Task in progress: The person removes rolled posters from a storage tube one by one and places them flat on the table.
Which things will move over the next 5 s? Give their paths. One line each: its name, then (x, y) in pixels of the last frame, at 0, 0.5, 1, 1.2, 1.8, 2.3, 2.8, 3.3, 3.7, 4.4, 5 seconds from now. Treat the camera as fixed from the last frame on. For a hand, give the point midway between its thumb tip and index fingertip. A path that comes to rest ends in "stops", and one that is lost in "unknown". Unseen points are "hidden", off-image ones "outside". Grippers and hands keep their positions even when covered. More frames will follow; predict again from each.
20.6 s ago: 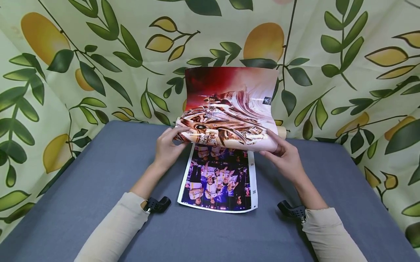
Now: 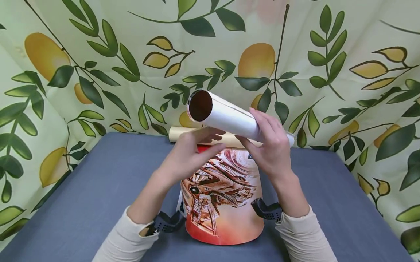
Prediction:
race car poster with white back: (240, 123) (218, 125) (216, 125) (218, 127) (212, 121) (212, 114) (217, 120) (222, 125) (227, 119) (225, 130) (225, 131)
left hand: (225, 139) (225, 130) (209, 120) (207, 118) (198, 122) (199, 116) (194, 113) (207, 119) (191, 108) (188, 118) (188, 118)
right hand: (246, 122) (228, 133) (244, 125) (245, 127) (249, 124) (257, 121) (261, 120) (265, 120) (277, 115) (270, 122) (266, 131)

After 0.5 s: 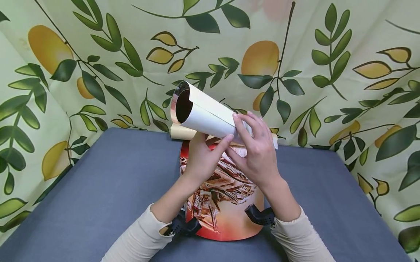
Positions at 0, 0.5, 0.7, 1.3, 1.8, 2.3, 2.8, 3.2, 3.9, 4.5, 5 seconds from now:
race car poster with white back: (222, 122) (219, 122) (221, 124) (216, 118) (215, 111) (220, 117) (225, 122) (231, 116) (228, 127) (228, 129) (230, 132)
left hand: (228, 127) (213, 117) (211, 115) (201, 119) (203, 113) (198, 110) (211, 116) (194, 105) (191, 115) (191, 115) (192, 121)
right hand: (231, 131) (247, 123) (248, 125) (253, 121) (261, 119) (265, 118) (269, 118) (280, 113) (273, 120) (268, 129) (267, 130)

